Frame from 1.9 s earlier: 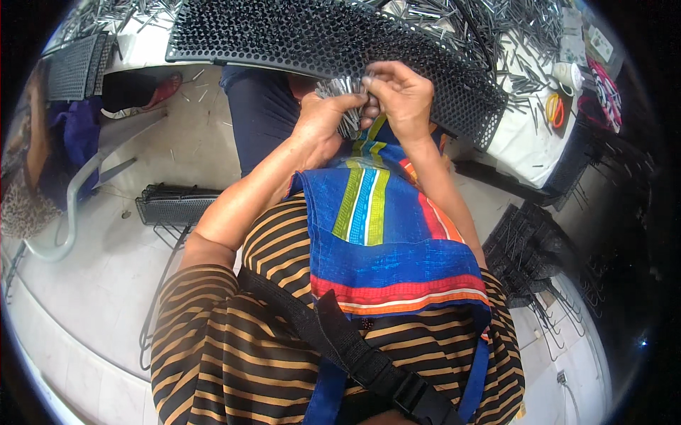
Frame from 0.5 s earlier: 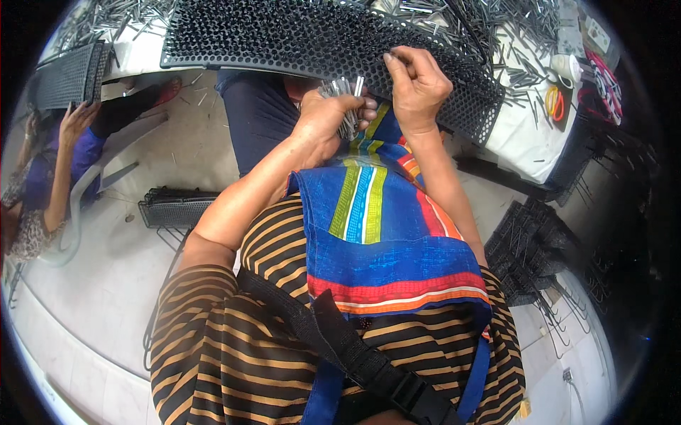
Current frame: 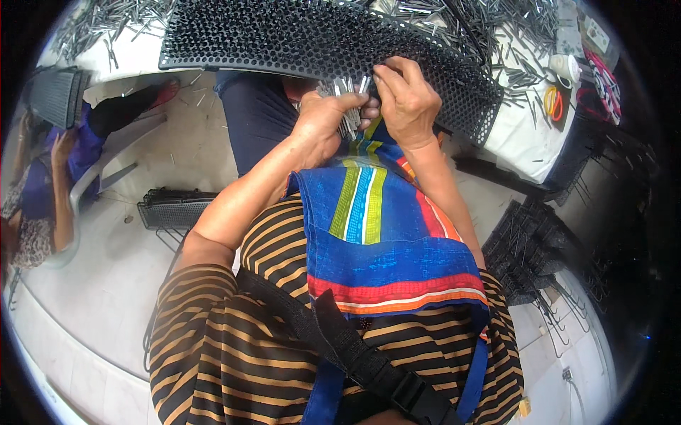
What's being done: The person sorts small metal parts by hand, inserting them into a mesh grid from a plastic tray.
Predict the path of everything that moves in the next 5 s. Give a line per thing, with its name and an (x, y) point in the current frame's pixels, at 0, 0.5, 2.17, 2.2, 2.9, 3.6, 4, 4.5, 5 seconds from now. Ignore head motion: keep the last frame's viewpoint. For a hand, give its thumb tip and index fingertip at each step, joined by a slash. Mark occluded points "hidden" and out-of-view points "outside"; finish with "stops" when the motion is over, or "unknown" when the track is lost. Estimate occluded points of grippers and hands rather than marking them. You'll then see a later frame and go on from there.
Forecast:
bundle of small metal tubes: (347, 97) (344, 99) (357, 103) (356, 103) (359, 100) (354, 100) (346, 100) (321, 94) (323, 97)
left hand: (365, 97)/(368, 92) (368, 99)/(370, 96) (372, 111)/(376, 104) (372, 110)/(375, 104) (376, 109)/(377, 104) (369, 108)/(371, 101) (366, 104)/(367, 98) (340, 99)/(343, 93) (344, 97)/(346, 92)
right hand: (383, 76)/(383, 66) (391, 80)/(392, 76) (393, 67)/(395, 62) (391, 68)/(392, 64) (392, 74)/(392, 69) (402, 73)/(402, 69) (375, 88)/(376, 79) (358, 51)/(361, 48) (352, 77)/(352, 70)

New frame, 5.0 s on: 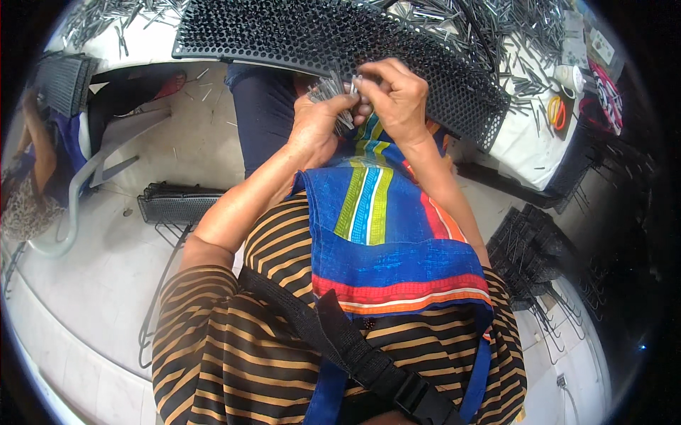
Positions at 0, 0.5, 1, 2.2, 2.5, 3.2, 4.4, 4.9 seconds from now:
bundle of small metal tubes: (335, 96) (338, 95) (341, 97) (353, 100) (358, 100) stops
left hand: (356, 97)/(358, 92) (358, 95)/(362, 91) (359, 98)/(364, 92) (371, 102)/(377, 100) (376, 105)/(382, 103) (382, 112)/(386, 108) (380, 109)/(383, 105) (377, 108)/(382, 102)
right hand: (366, 78)/(366, 71) (376, 61)/(377, 56) (394, 66)/(397, 63) (387, 70)/(388, 64) (390, 74)/(392, 66) (386, 92)/(385, 90) (380, 103)/(383, 98) (407, 74)/(410, 71)

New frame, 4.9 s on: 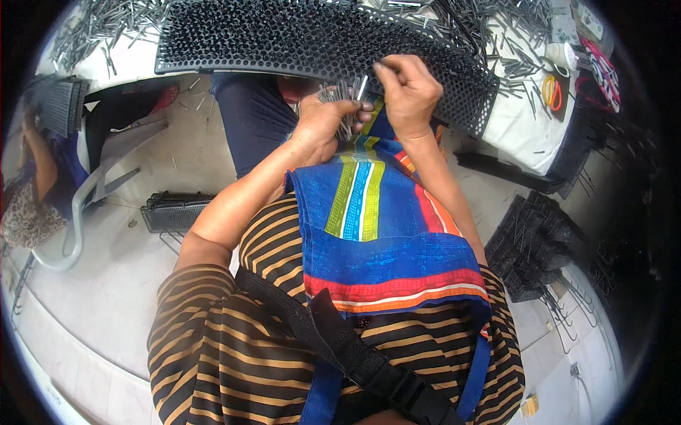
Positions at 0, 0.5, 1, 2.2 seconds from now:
right hand: (385, 65)/(388, 62) (393, 67)/(396, 62) (377, 84)/(380, 76) (381, 87)/(383, 79)

